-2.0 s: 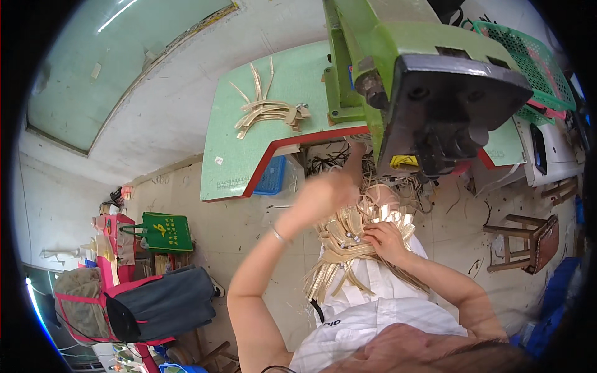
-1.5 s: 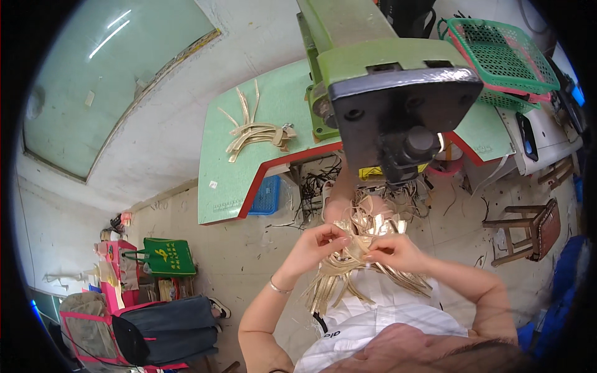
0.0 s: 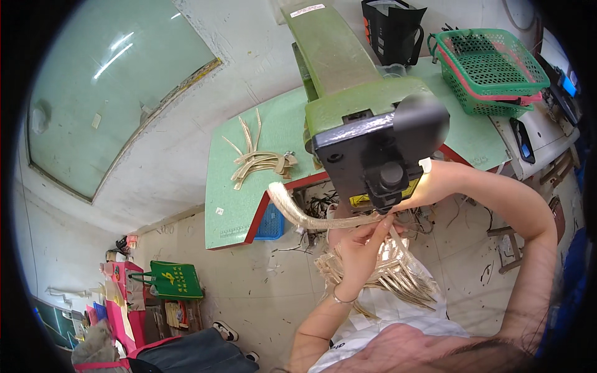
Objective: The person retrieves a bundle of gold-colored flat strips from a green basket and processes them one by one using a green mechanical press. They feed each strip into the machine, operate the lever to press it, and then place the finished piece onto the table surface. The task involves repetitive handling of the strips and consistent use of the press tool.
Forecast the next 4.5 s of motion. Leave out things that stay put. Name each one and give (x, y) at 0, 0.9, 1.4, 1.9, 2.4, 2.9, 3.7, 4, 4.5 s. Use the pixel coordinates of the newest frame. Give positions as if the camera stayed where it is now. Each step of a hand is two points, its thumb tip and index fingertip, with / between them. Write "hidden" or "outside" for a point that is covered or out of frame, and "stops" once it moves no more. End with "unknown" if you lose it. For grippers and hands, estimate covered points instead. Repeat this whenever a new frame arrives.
gold multi-strand sandal strap: (350, 222) (374, 232) (387, 216) (369, 220) (386, 212) (362, 223) (374, 223) (367, 223) (233, 148)
left hand: (390, 225)/(396, 220) (372, 236)/(377, 239) (369, 228)/(378, 235) (358, 224)/(359, 223) (351, 233)/(358, 239) (324, 251)/(335, 257) (365, 226)/(363, 229) (344, 241)/(350, 247) (257, 137)/(251, 145)
right hand: (389, 216)/(374, 194) (401, 236)/(393, 228) (406, 211)/(406, 224) (385, 214)/(378, 194) (418, 174)/(423, 204) (397, 212)/(405, 220) (392, 221)/(407, 216) (388, 222)/(397, 230) (372, 271)/(373, 264)

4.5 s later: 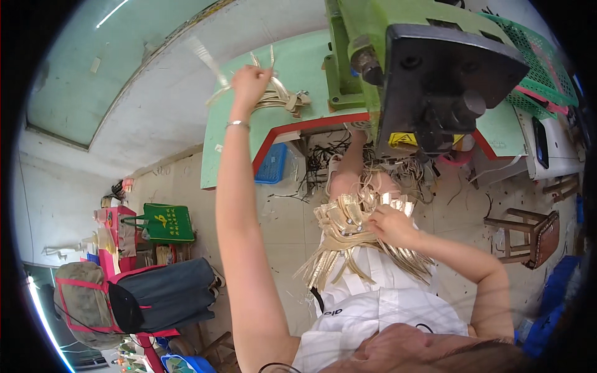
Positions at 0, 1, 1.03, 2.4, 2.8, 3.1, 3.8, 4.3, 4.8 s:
gold multi-strand sandal strap: (244, 82) (281, 84) stops
gold multi-strand sandal strap: (362, 222) (415, 171) (417, 169) (366, 166) (369, 196) (392, 186) (392, 174) (396, 172) (384, 174)
left hand: (273, 72)/(265, 80) (399, 175)/(409, 191) (398, 175)/(409, 190) (386, 176)/(396, 183) (360, 200)/(369, 213) (387, 192)/(393, 187) (369, 181)/(382, 190) (376, 183)/(389, 189) (376, 179)/(373, 176)
right hand: (374, 229)/(375, 222) (434, 156)/(433, 146) (433, 155)/(430, 144) (416, 167)/(398, 136) (398, 217)/(385, 188) (424, 201)/(411, 184) (417, 173)/(412, 176) (423, 170)/(424, 180) (410, 170)/(408, 159)

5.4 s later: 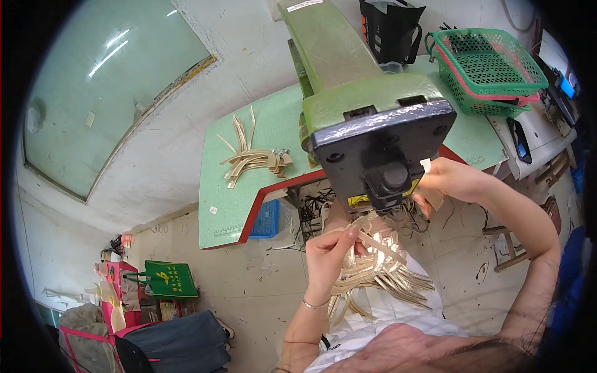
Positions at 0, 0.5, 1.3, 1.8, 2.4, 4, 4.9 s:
gold multi-strand sandal strap: (368, 217) (364, 220) (373, 220) (353, 230) (377, 216) (250, 168) (260, 154)
left hand: (354, 229)/(362, 240) (330, 243)/(344, 254) (357, 229)/(355, 231) (334, 255)/(333, 254) (359, 225)/(356, 224) (273, 162)/(267, 154) (339, 262)/(343, 267)
right hand: (411, 183)/(421, 201) (398, 205)/(410, 215) (391, 216)/(406, 218) (371, 236)/(365, 241) (389, 212)/(389, 218) (358, 285)/(358, 279) (373, 269)/(370, 263)

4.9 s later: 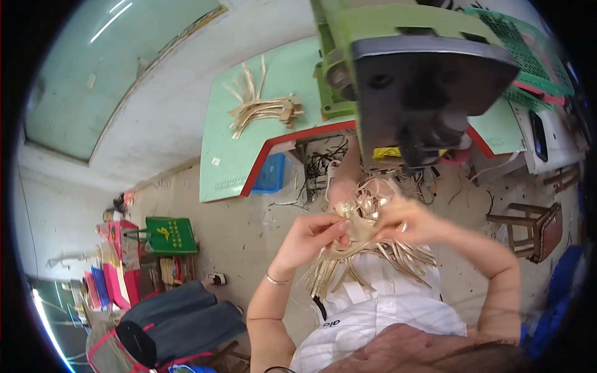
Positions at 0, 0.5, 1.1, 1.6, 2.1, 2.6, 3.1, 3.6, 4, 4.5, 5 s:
gold multi-strand sandal strap: (362, 228) (411, 177) (369, 180) (360, 179) (366, 191) (410, 181) (402, 183) (382, 182) (397, 180) (377, 184) (380, 183)
left hand: (346, 225)/(349, 231) (382, 186)/(389, 199) (289, 166)/(300, 167) (393, 189)/(399, 187) (343, 203)/(353, 209) (396, 194)/(401, 200) (373, 189)/(383, 200) (374, 186)/(368, 190) (374, 189)/(379, 202) (342, 202)/(353, 214) (334, 189)/(338, 192)
right hand: (381, 237)/(378, 230) (427, 162)/(425, 148) (421, 165)/(417, 150) (405, 180)/(388, 152) (401, 219)/(390, 193) (432, 185)/(433, 195) (417, 180)/(413, 187) (398, 176)/(401, 164) (441, 168)/(442, 177) (418, 165)/(428, 181) (398, 180)/(408, 181)

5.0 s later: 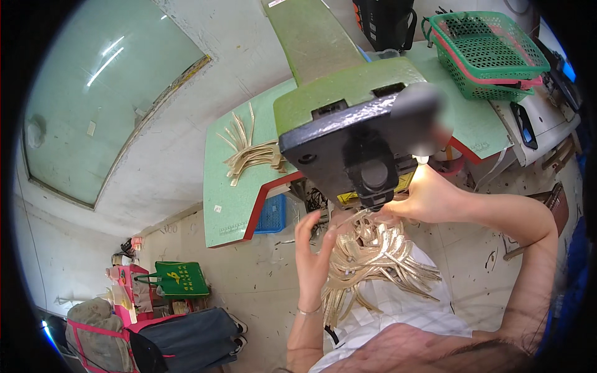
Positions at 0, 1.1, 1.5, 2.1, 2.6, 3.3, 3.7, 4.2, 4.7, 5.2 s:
gold multi-strand sandal strap: (361, 215) (337, 220) (307, 198) (368, 218) (350, 222) (264, 141) stops
gold multi-strand sandal strap: hidden hidden hidden hidden hidden (351, 257) (372, 252) (389, 208) (352, 214) (345, 215)
left hand: (326, 225)/(330, 227) (311, 238)/(319, 244) (287, 200)/(290, 200) (346, 236)/(351, 236) (327, 245)/(333, 247) (267, 140)/(261, 140) (348, 254)/(348, 253) (366, 217)/(378, 223) (291, 206)/(300, 212) (386, 218)/(390, 213)
right hand: (380, 209)/(392, 208) (374, 225)/(372, 232) (372, 247)/(363, 239) (390, 211)/(389, 223) (371, 220)/(369, 228) (358, 272)/(358, 264) (389, 251)/(389, 244) (400, 187)/(399, 177) (399, 189)/(397, 176) (385, 208)/(366, 185)

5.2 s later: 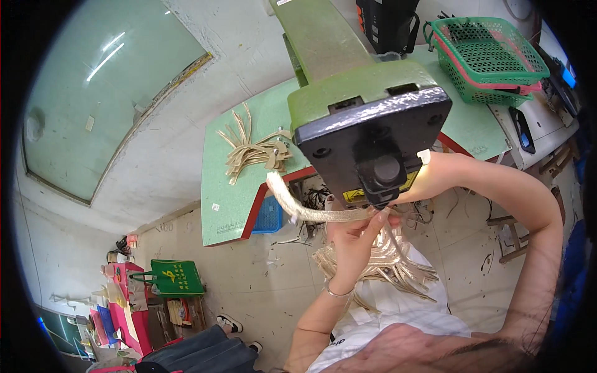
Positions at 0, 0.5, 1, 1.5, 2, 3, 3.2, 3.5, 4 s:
gold multi-strand sandal strap: (345, 215) (342, 221) (391, 211) (386, 212) (358, 217) (356, 220) (356, 219) (359, 217) (368, 217)
left hand: (386, 219)/(390, 214) (329, 232)/(339, 239) (380, 225)/(386, 223) (363, 218)/(370, 225) (356, 218)/(354, 219) (326, 243)/(334, 254) (320, 247)/(329, 256) (342, 229)/(339, 224) (360, 218)/(365, 223)
right hand: (385, 208)/(367, 185) (390, 238)/(378, 215) (409, 207)/(406, 204) (405, 205)/(400, 209) (376, 211)/(373, 188) (390, 205)/(407, 214) (384, 215)/(396, 217) (380, 220)/(393, 216) (381, 219)/(408, 222)

